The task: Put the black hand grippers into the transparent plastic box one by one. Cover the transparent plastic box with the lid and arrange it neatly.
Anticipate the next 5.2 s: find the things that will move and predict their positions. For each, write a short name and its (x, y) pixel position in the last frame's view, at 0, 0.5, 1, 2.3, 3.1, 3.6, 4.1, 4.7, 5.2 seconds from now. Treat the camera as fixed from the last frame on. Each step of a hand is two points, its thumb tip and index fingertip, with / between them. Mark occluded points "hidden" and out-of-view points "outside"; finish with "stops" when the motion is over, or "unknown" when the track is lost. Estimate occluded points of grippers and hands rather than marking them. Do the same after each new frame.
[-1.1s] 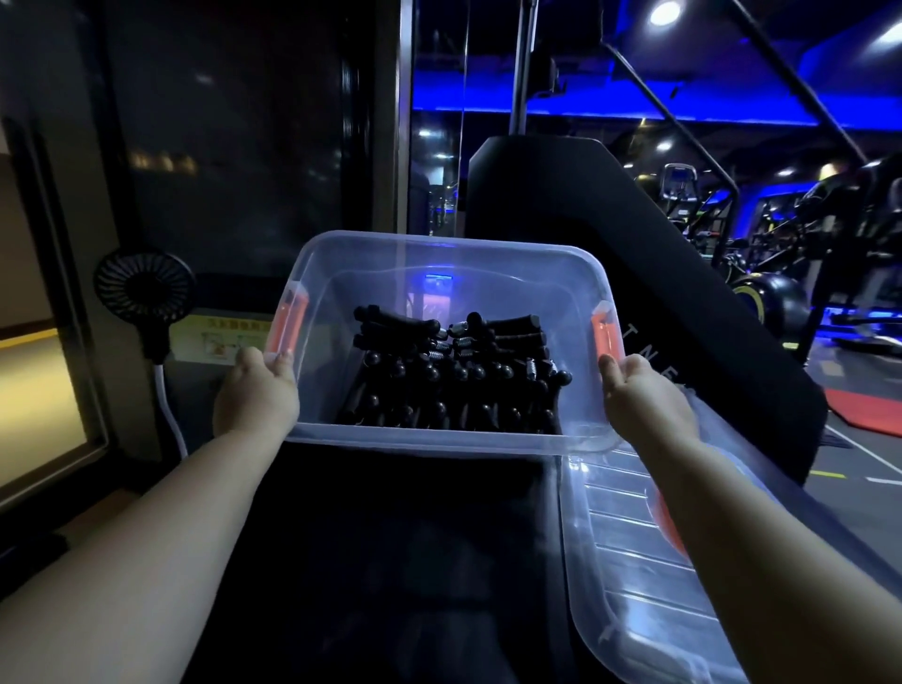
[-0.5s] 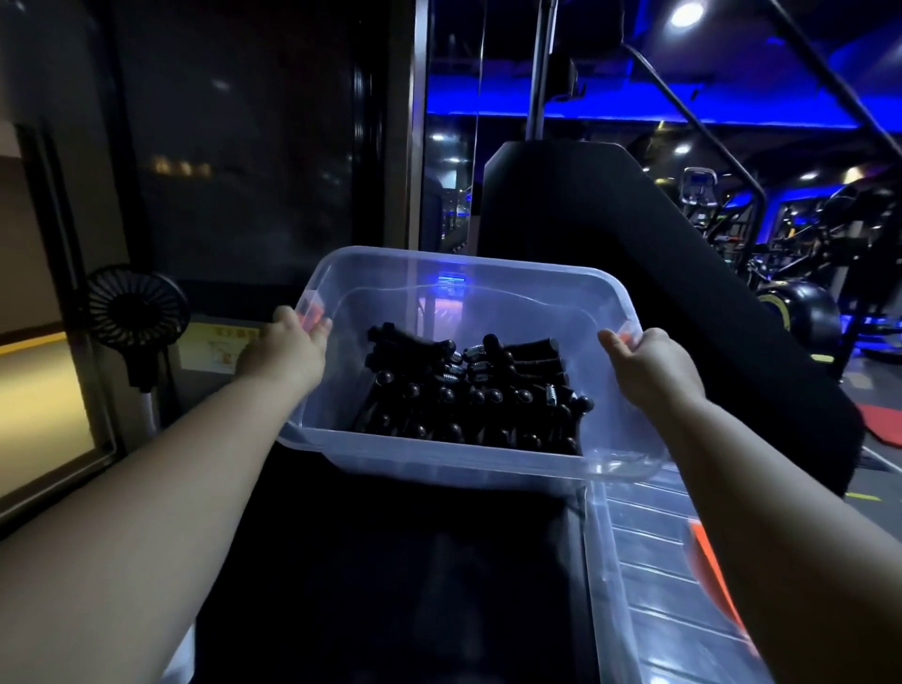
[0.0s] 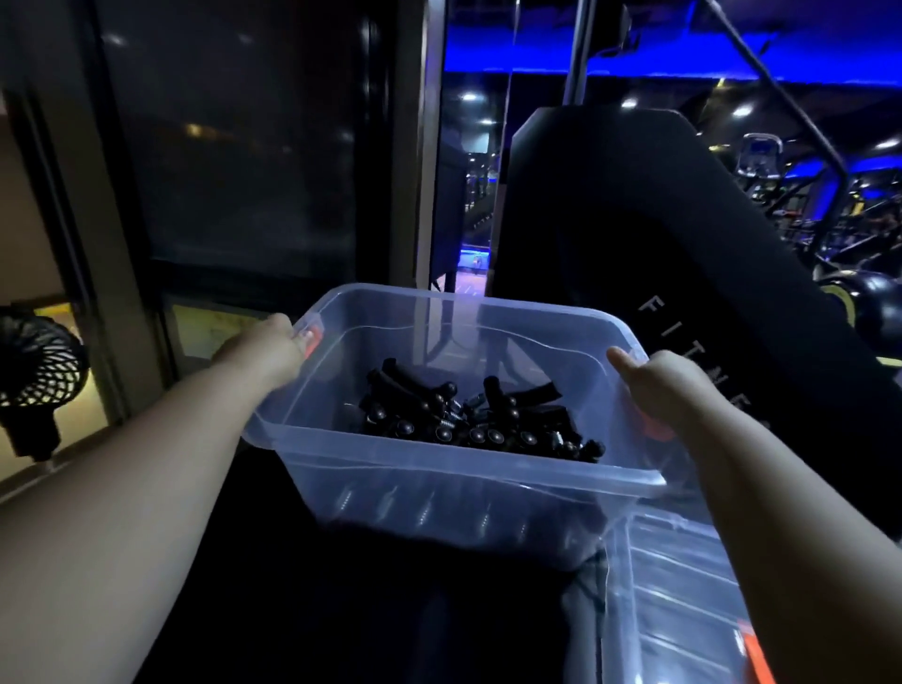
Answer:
transparent plastic box with orange latches: (459, 420) (468, 392) (464, 374) (463, 351) stops
transparent lid with orange handle: (691, 606) (691, 606) (691, 606) (691, 606) outside (813, 534) (573, 361) (470, 408) (470, 424)
left hand: (310, 326)/(281, 350) (327, 314)/(300, 353) (328, 315)/(304, 348) (744, 591)/(666, 548) (749, 596)/(680, 586) (771, 348)/(753, 350) (520, 232)/(509, 251) (342, 300)/(285, 336) (306, 348)/(278, 369)
right hand: (611, 346)/(635, 397) (608, 355)/(628, 389) (593, 352)/(621, 386) (823, 588)/(856, 596) outside outside (760, 307)/(870, 354) (642, 316)/(668, 333) (614, 346)/(627, 355)

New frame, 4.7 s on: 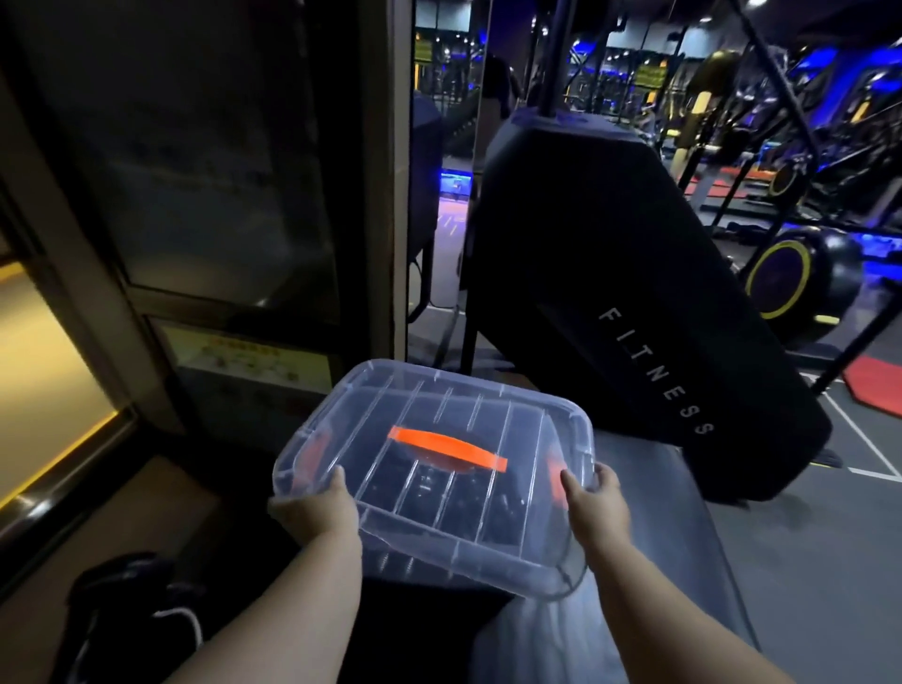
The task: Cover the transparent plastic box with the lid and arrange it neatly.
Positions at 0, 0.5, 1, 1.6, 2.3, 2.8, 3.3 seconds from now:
left hand: (339, 468)/(298, 493) (313, 483)/(292, 495) (307, 482)/(294, 486) (322, 449)/(281, 468) (317, 452)/(306, 455) (318, 452)/(305, 449) (324, 452)/(310, 470)
right hand: (562, 467)/(584, 465) (547, 465)/(558, 460) (547, 465)/(565, 449) (541, 466)/(560, 453) (545, 465)/(570, 463) (546, 462)/(566, 469) (554, 467)/(568, 479)

